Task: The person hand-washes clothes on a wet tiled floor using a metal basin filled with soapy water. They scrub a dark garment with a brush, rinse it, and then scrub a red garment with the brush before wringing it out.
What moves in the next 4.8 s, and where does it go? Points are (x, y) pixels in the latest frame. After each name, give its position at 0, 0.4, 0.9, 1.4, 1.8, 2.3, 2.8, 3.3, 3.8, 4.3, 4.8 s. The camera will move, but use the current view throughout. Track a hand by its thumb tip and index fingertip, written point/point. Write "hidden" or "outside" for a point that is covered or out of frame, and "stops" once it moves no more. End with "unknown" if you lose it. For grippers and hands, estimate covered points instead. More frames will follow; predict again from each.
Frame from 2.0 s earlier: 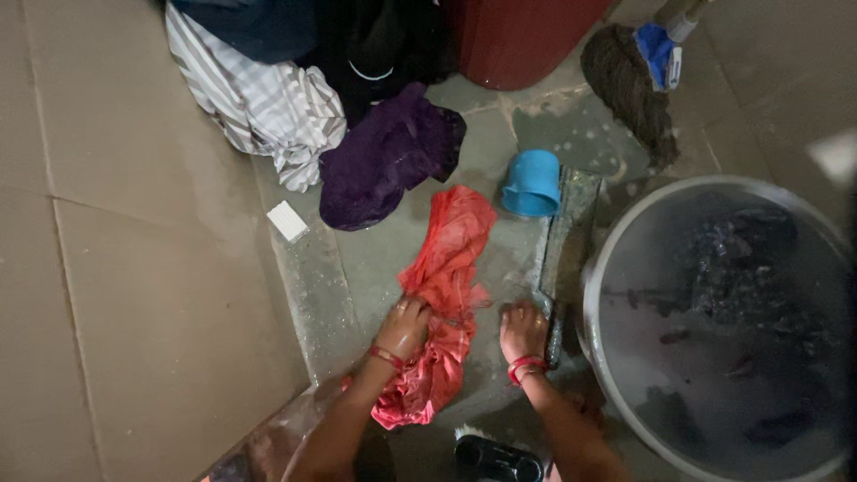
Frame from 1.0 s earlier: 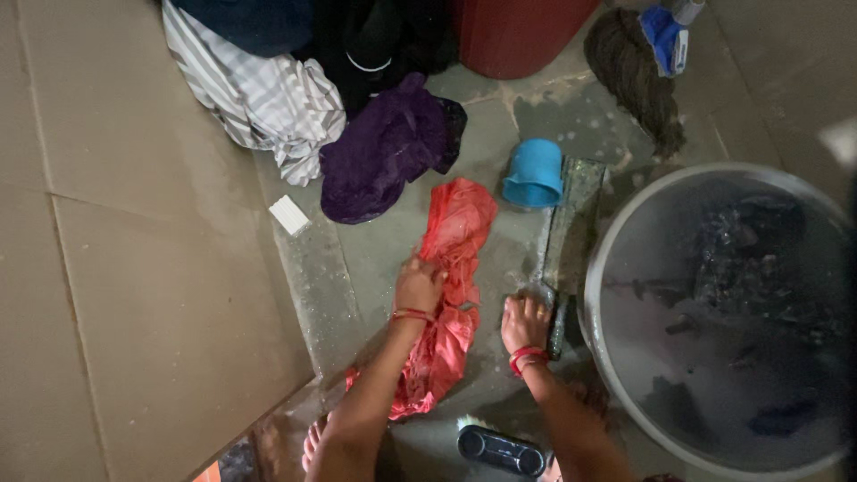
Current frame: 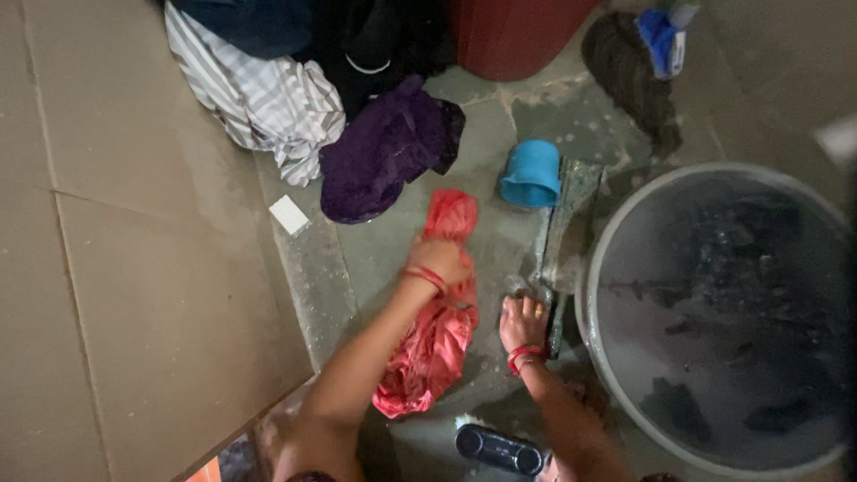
red garment: (435, 315) (424, 311) (451, 253) (447, 255) (439, 258) (410, 284) (397, 273) (408, 251) (411, 253) (417, 238) (400, 286)
left hand: (463, 269)/(454, 258) (453, 234)/(441, 194) (459, 300)/(456, 275) (435, 302)/(432, 300) (444, 261)/(438, 244) (406, 272)/(383, 252) (422, 238)/(414, 238) (467, 226)/(467, 212) (415, 304)/(395, 271) (437, 310)/(420, 271) (390, 378)/(397, 363)
right hand: (506, 306)/(508, 300) (504, 308)/(511, 297) (505, 306)/(508, 299) (503, 307)/(508, 299) (504, 308)/(507, 300) (500, 308)/(506, 303) (502, 308)/(504, 301) (502, 307)/(505, 299) (501, 309)/(506, 300) (505, 306)/(512, 298) (440, 250)/(445, 227)

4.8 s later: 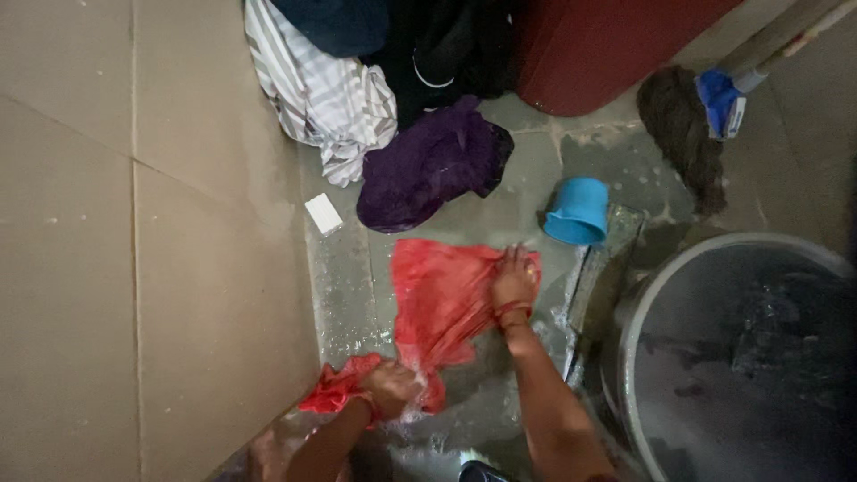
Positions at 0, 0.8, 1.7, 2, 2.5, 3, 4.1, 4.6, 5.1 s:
red garment: (435, 308) (460, 307) (437, 327) (432, 331) (480, 342) (469, 351) (445, 359) (451, 353) (443, 356)
left hand: (415, 401)/(422, 386) (452, 310)/(442, 285) (417, 394)/(421, 355) (415, 394)/(429, 370) (432, 392)/(434, 361) (448, 377)/(459, 351) (428, 401)/(421, 368) stops
right hand: (480, 276)/(487, 254) (526, 301)/(532, 284) (441, 339)/(438, 314) (486, 299)/(494, 282) (524, 287)/(533, 270) (485, 313)/(488, 299) (497, 327)/(501, 315) (517, 308)/(524, 299) (498, 307)/(505, 301)

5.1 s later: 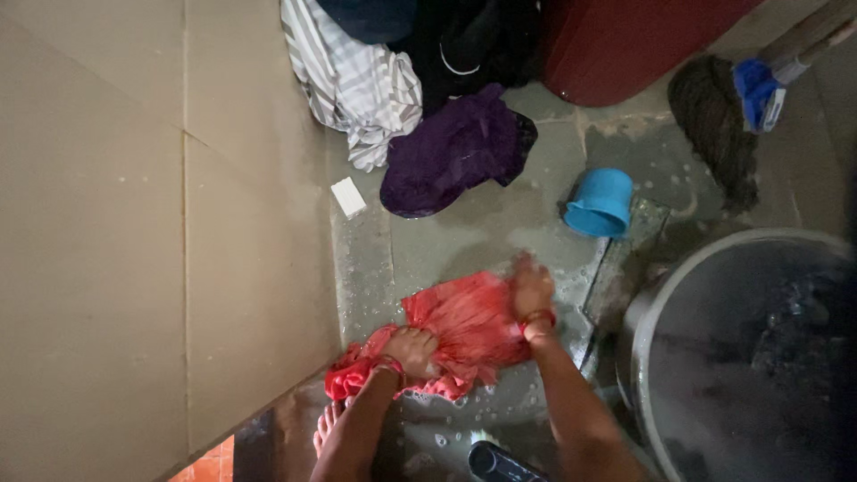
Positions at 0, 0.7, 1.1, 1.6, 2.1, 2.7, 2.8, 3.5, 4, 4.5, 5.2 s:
red garment: (455, 332) (445, 332) (435, 329) (455, 317) (464, 311) (439, 325) (442, 320) (486, 384) (486, 429) (655, 369) (519, 347)
wet white soap bar: hidden hidden hidden (522, 346) (541, 383) stops
left hand: (437, 371)/(434, 342) (436, 362)/(435, 338) (435, 361)/(435, 339) (438, 356)/(435, 335) (488, 311)/(498, 274) (471, 294)/(466, 285) (472, 294)/(469, 281) (531, 338)/(554, 300) (558, 325)/(565, 298) (521, 290)/(528, 272) (504, 225)/(522, 223)
right hand: (512, 287)/(519, 282) (477, 326)/(484, 322) (462, 307)/(469, 303) (518, 329)/(518, 330) (483, 282)/(481, 274) (464, 317)/(475, 287) (464, 311)/(475, 282) (523, 322)/(512, 317) (573, 371)/(592, 335) outside (563, 380)/(570, 341)

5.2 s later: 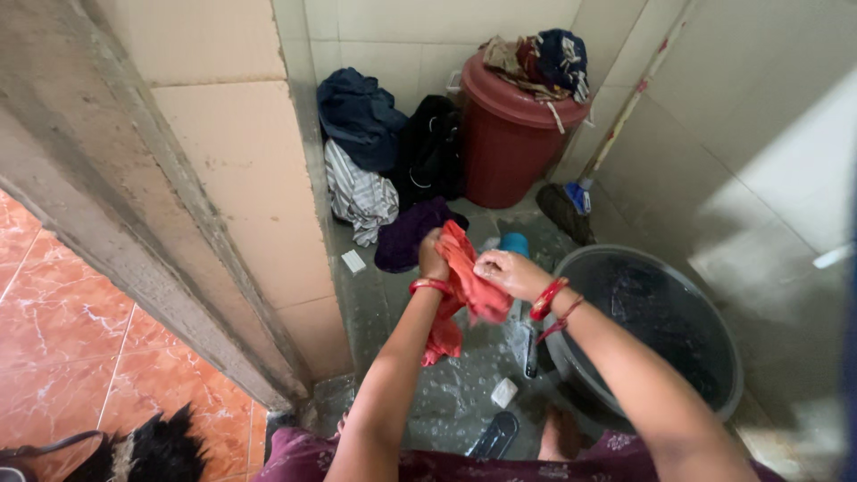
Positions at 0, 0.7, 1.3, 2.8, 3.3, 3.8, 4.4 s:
red garment: (462, 288) (496, 276) (566, 223) (468, 336) (462, 323) stops
left hand: (445, 236)/(454, 235) (476, 266)/(469, 249) (442, 271)/(439, 268) (479, 249)/(483, 256) (449, 251)/(446, 250) (449, 267)/(445, 264) (419, 267)/(420, 265)
right hand: (478, 270)/(480, 263) (506, 200)/(510, 199) (629, 96)/(630, 99) (480, 302)/(476, 296) (481, 279)/(484, 289) (475, 279)/(473, 284) (484, 273)/(483, 276)

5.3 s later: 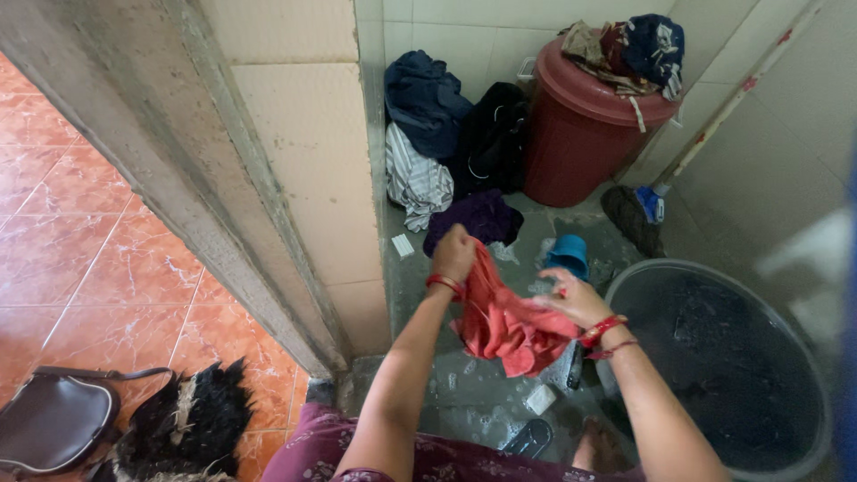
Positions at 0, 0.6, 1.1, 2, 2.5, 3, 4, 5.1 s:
red garment: (509, 321) (584, 297) (523, 330) (544, 319) (588, 279) (493, 251) (481, 292) (488, 295)
black scrub brush: (526, 440) (526, 440) (526, 440) (526, 440) (526, 440) (526, 440) (491, 362) (470, 316)
left hand: (469, 236)/(465, 239) (505, 271)/(500, 271) (520, 269)/(519, 273) (490, 261)/(492, 260) (443, 263)/(443, 259) (500, 305)/(490, 293) (470, 389)/(472, 357) (436, 371)/(433, 365)
right hand: (538, 302)/(540, 279) (643, 246)/(634, 237) (553, 310)/(538, 288) (599, 278)/(587, 267) (678, 223)/(671, 215) (637, 246)/(633, 242) (492, 379)/(486, 354) (479, 310)/(475, 297)

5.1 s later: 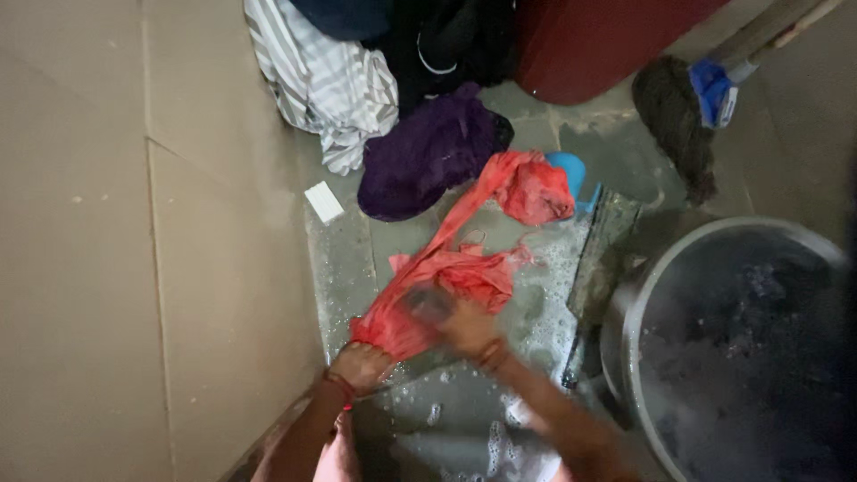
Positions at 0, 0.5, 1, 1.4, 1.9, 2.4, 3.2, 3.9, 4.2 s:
red garment: (455, 261) (447, 263) (457, 258) (469, 251) (447, 233) (435, 274) (428, 269) (432, 286) (451, 273)
black scrub brush: (431, 305) (448, 290) (509, 247) (549, 294) (544, 290) (528, 279) (488, 285) (509, 216) (419, 294)
left hand: (392, 374)/(388, 364) (390, 368)/(383, 365) (393, 359)/(387, 357) (404, 344)/(398, 335) (446, 287)/(441, 254) (446, 375)/(445, 350) (442, 344)/(431, 316) (388, 383)/(384, 378) (388, 385)/(381, 381)
right hand: (441, 311)/(435, 291) (451, 308)/(434, 287) (495, 273)/(495, 244) (532, 304)/(543, 281) (525, 300)/(537, 279) (512, 286)/(520, 262) (485, 298)/(478, 274) (484, 231)/(488, 209) (438, 309)/(437, 298)

